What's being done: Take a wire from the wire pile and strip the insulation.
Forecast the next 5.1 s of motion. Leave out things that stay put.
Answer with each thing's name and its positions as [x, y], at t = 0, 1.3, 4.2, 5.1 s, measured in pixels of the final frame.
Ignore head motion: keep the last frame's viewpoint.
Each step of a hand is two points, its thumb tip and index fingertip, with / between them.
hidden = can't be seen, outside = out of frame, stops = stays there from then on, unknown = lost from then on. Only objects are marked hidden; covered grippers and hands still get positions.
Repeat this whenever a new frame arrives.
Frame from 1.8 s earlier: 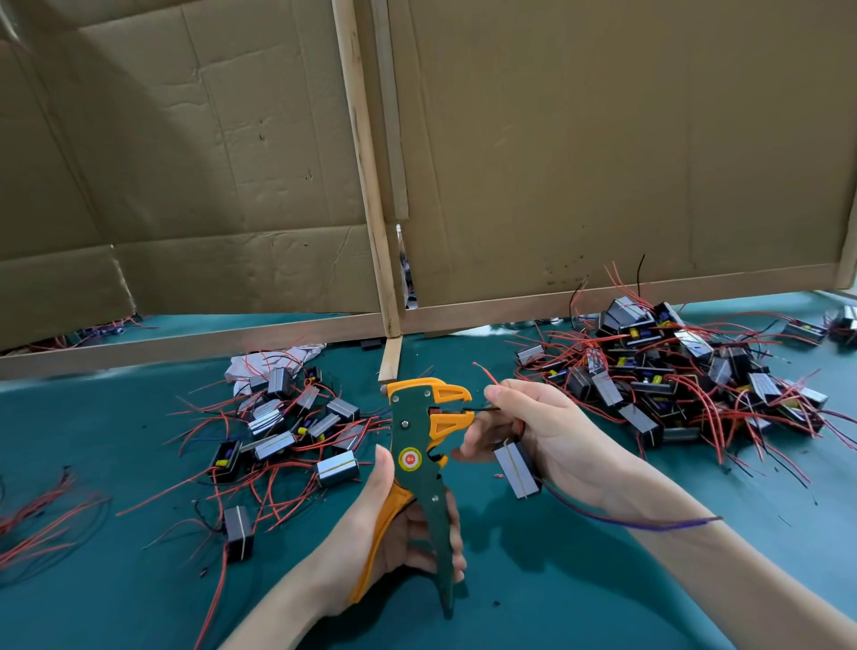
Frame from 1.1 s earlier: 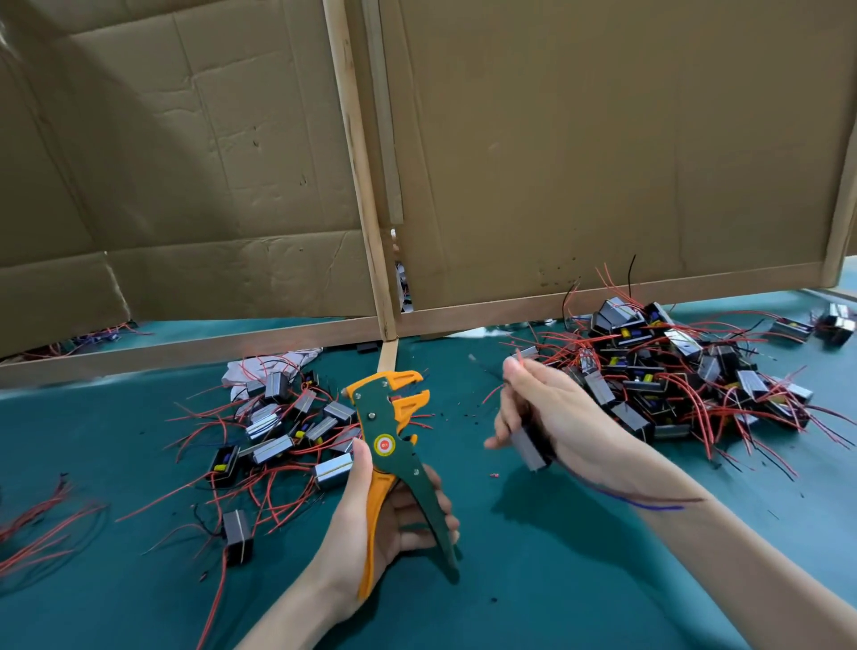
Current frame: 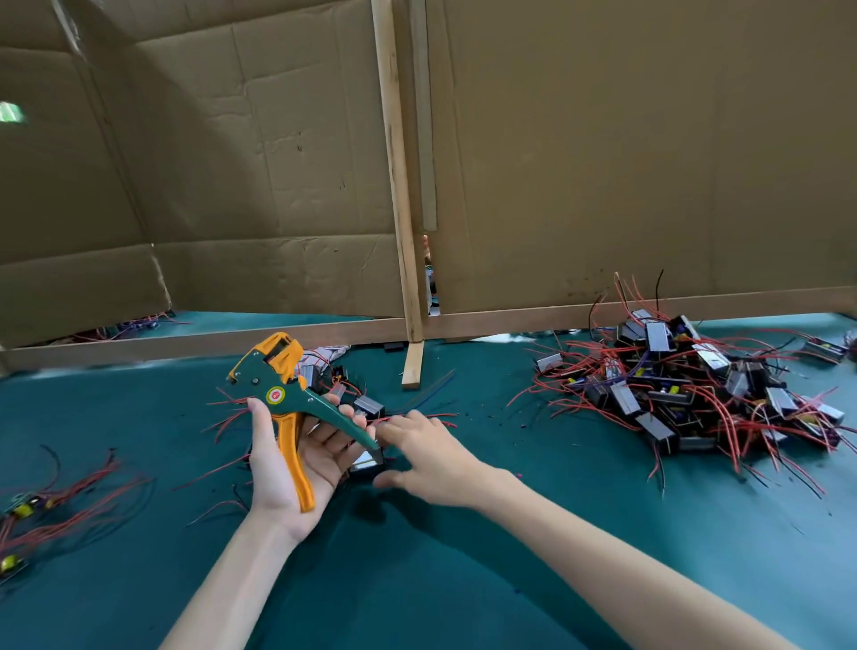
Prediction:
green and orange wire stripper: [280, 399] [350, 411] [445, 455] [418, 435]
small module with red wires: [362, 462] [521, 446] [538, 482] hidden
left hand: [258, 389]/[341, 399] [330, 401]/[407, 437] [416, 434]/[464, 494] [402, 422]/[473, 478]
right hand: [374, 477]/[372, 438] [521, 398]/[502, 400] [511, 412]/[519, 433] [621, 323]/[630, 303]

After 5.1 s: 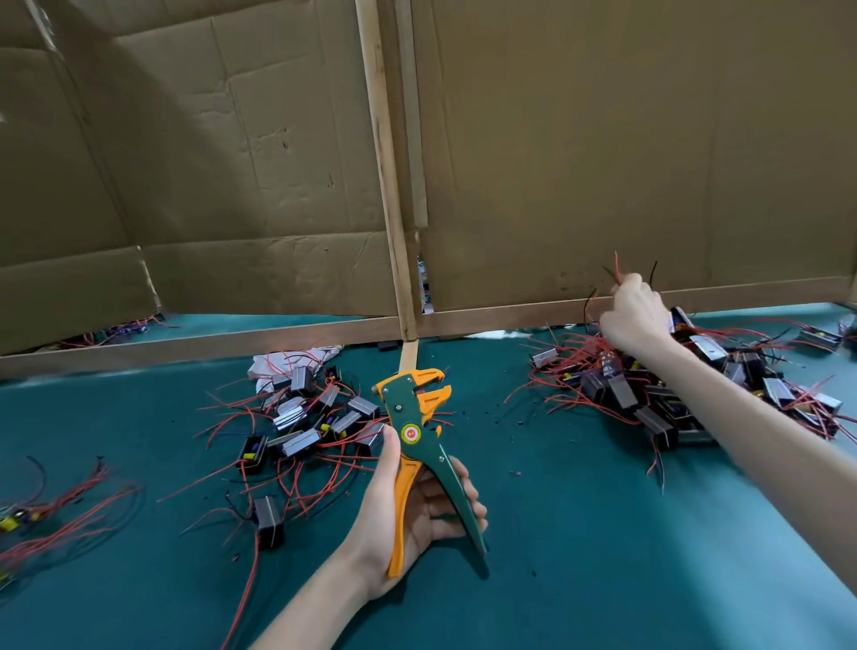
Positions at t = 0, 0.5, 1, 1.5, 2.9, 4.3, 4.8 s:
green and orange wire stripper: [412, 437] [403, 437] [410, 440] [400, 436] [367, 428] hidden [430, 454]
small module with red wires: [370, 433] [370, 433] [380, 425] [464, 367] hidden [531, 472] [528, 482]
left hand: [396, 424]/[470, 479] [384, 422]/[463, 471] [391, 427]/[470, 481] [383, 427]/[463, 472] [352, 418]/[432, 449] unknown
right hand: [617, 317]/[625, 297] [434, 421]/[423, 422] [413, 428]/[393, 421] [462, 357]/[454, 351] [472, 445]/[471, 447] [490, 388]/[510, 417] [497, 404]/[494, 422]

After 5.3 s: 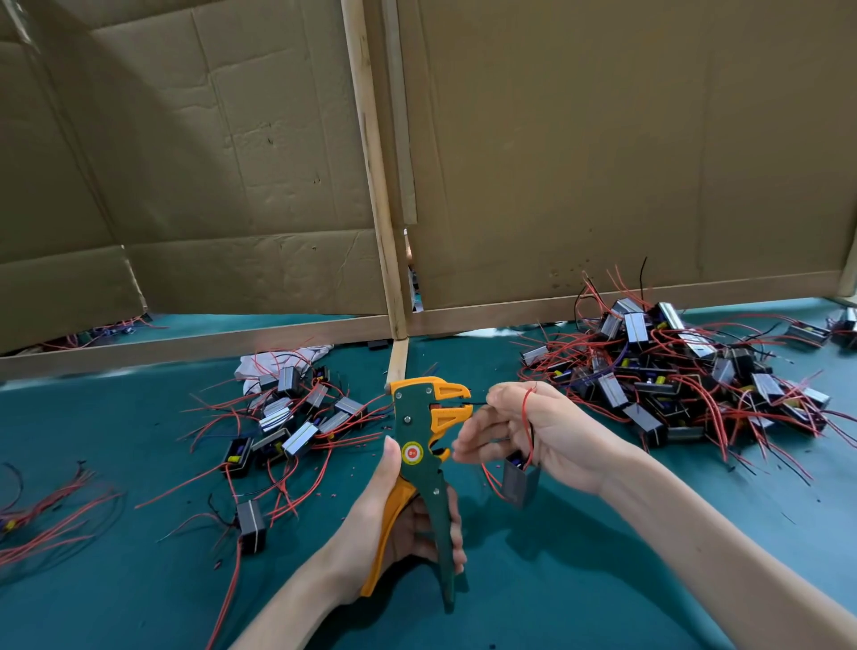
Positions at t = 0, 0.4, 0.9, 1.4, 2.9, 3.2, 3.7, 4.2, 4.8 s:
green and orange wire stripper: [414, 456] [411, 452] [398, 446] [411, 456] [389, 441] [370, 438] [361, 438] [352, 437] [353, 437]
small module with red wires: [520, 481] [520, 481] [526, 460] [509, 461] hidden [661, 316] stops
small module with red wires: [299, 438] [299, 438] [299, 438] [299, 438] [299, 438] [299, 438] hidden hidden [507, 389]
left hand: [348, 383]/[448, 425] [390, 432]/[439, 518] [380, 435]/[457, 490] [395, 438]/[471, 506] [369, 429]/[450, 477] [351, 431]/[437, 464] unknown
right hand: [482, 401]/[487, 423] [482, 400]/[492, 429] [486, 373]/[499, 408] [485, 373]/[501, 392] [591, 301]/[633, 280] [443, 358]/[428, 330] unknown

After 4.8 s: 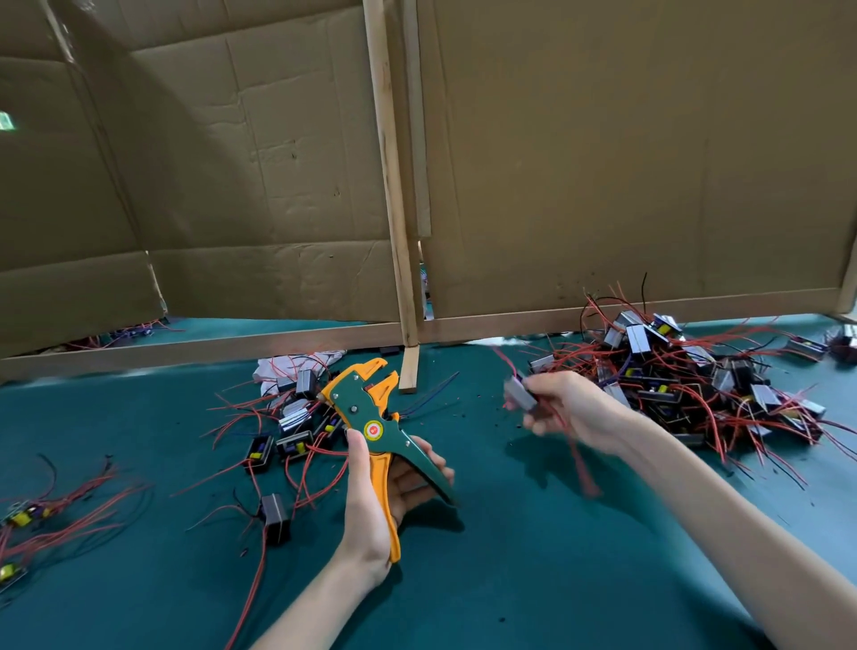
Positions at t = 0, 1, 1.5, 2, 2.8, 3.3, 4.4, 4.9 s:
green and orange wire stripper: [375, 434] [382, 434] [432, 457] [431, 461] [434, 460] [429, 464] [397, 434] [391, 434]
small module with red wires: [520, 393] [524, 437] [527, 465] [525, 472] [527, 460] [526, 465] hidden [613, 360]
small module with red wires: [274, 517] [274, 517] [274, 517] [274, 517] [274, 517] [274, 517] [274, 517] [346, 429]
left hand: [358, 430]/[434, 452] [365, 427]/[442, 457] [406, 413]/[473, 490] [420, 428]/[455, 467] [428, 441]/[481, 502] [408, 442]/[459, 532] [381, 422]/[450, 463] unknown
right hand: [522, 386]/[510, 400] [499, 431]/[503, 452] [500, 398]/[522, 419] [495, 406]/[523, 431] [501, 393]/[517, 413] [496, 397]/[505, 415] [552, 314]/[566, 293] unknown

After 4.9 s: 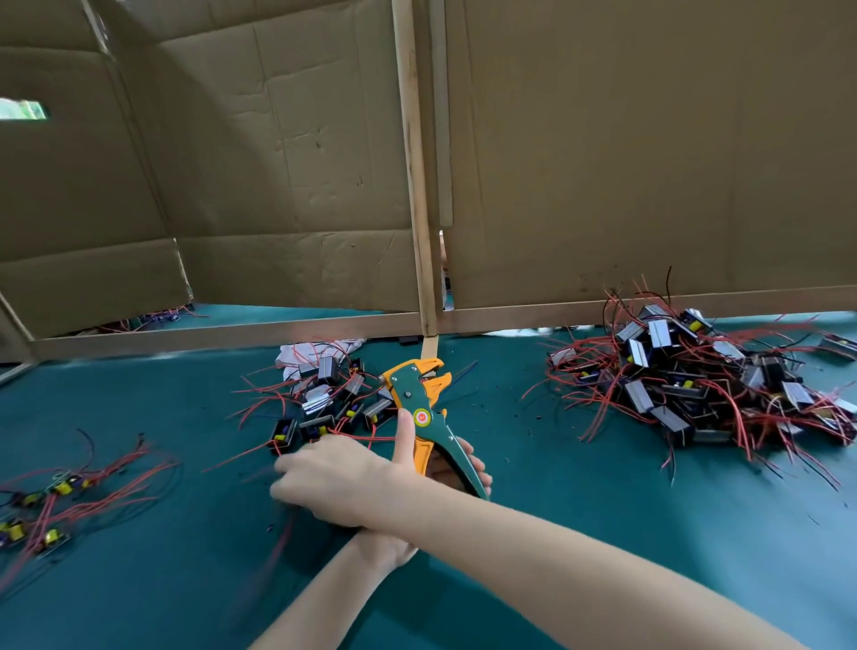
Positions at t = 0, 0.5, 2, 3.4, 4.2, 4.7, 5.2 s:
green and orange wire stripper: [413, 419] [407, 419] [427, 424] hidden [458, 442] [463, 446] [469, 451]
small module with red wires: [372, 412] [446, 324] [562, 457] [569, 468] [570, 455] stops

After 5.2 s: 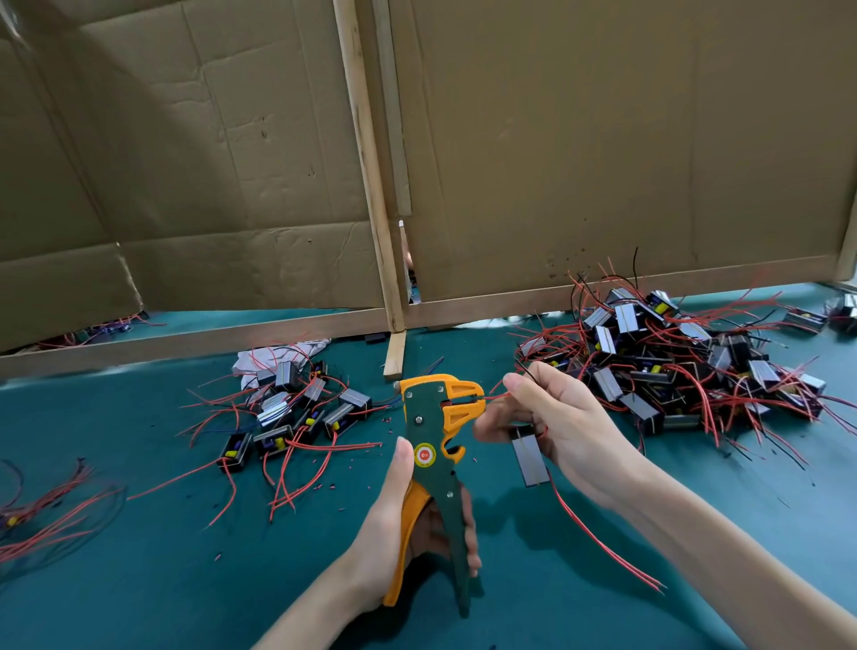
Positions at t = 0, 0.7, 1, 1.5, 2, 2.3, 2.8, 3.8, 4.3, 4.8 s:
green and orange wire stripper: [426, 458] [387, 432] [378, 430] [295, 423] [290, 422] [288, 423] [300, 421] [365, 424] [381, 438] [399, 454]
small module with red wires: [530, 457] [570, 372] [598, 348] [648, 304] stops
small module with red wires: [355, 399] [355, 399] [355, 399] [355, 399] [362, 394] [363, 391] [477, 419] [509, 444] [506, 463] [509, 468]
left hand: [408, 439]/[471, 521] [371, 422]/[450, 466] [360, 422]/[444, 458] [276, 419]/[345, 417] [273, 419]/[343, 421] [274, 421]/[343, 419] [283, 412]/[351, 422] [348, 411]/[425, 457] unknown
right hand: [508, 376]/[517, 396] [551, 295]/[552, 318] [622, 269]/[652, 262] [383, 400]/[352, 381] [402, 403]/[372, 395] [388, 400]/[365, 403] [515, 419]/[481, 404] [474, 383]/[488, 413] [481, 392]/[492, 430] [478, 393]/[481, 416]

